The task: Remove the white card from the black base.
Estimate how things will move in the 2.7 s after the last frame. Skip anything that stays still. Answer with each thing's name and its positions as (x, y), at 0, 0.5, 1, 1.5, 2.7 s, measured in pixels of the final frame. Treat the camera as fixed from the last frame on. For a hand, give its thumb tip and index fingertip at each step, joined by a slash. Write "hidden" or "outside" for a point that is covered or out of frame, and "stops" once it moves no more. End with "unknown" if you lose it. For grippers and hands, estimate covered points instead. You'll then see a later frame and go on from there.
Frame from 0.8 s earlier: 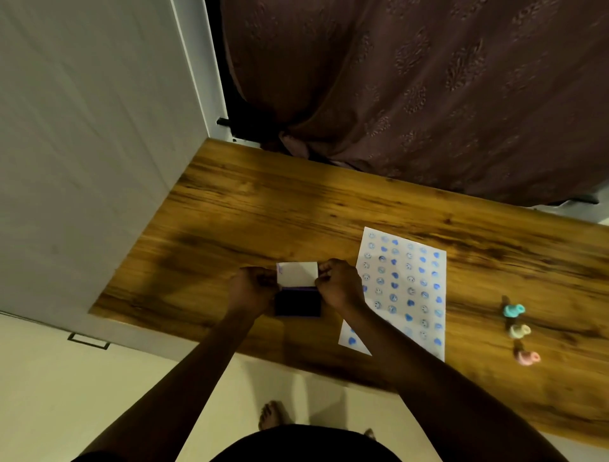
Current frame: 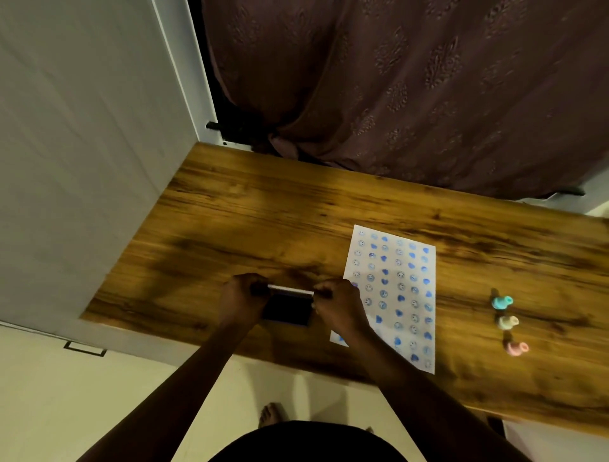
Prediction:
ink pad case with white lid: (288, 304) (285, 309) (283, 314) (285, 310) (463, 346)
left hand: (265, 291)/(270, 287) (263, 300)/(258, 289) (263, 307)/(256, 296) (268, 304)/(261, 295) (443, 340)/(452, 335)
right hand: (317, 296)/(313, 289) (306, 311)/(307, 300) (300, 316)/(304, 301) (303, 310)/(308, 303) (491, 354)/(489, 345)

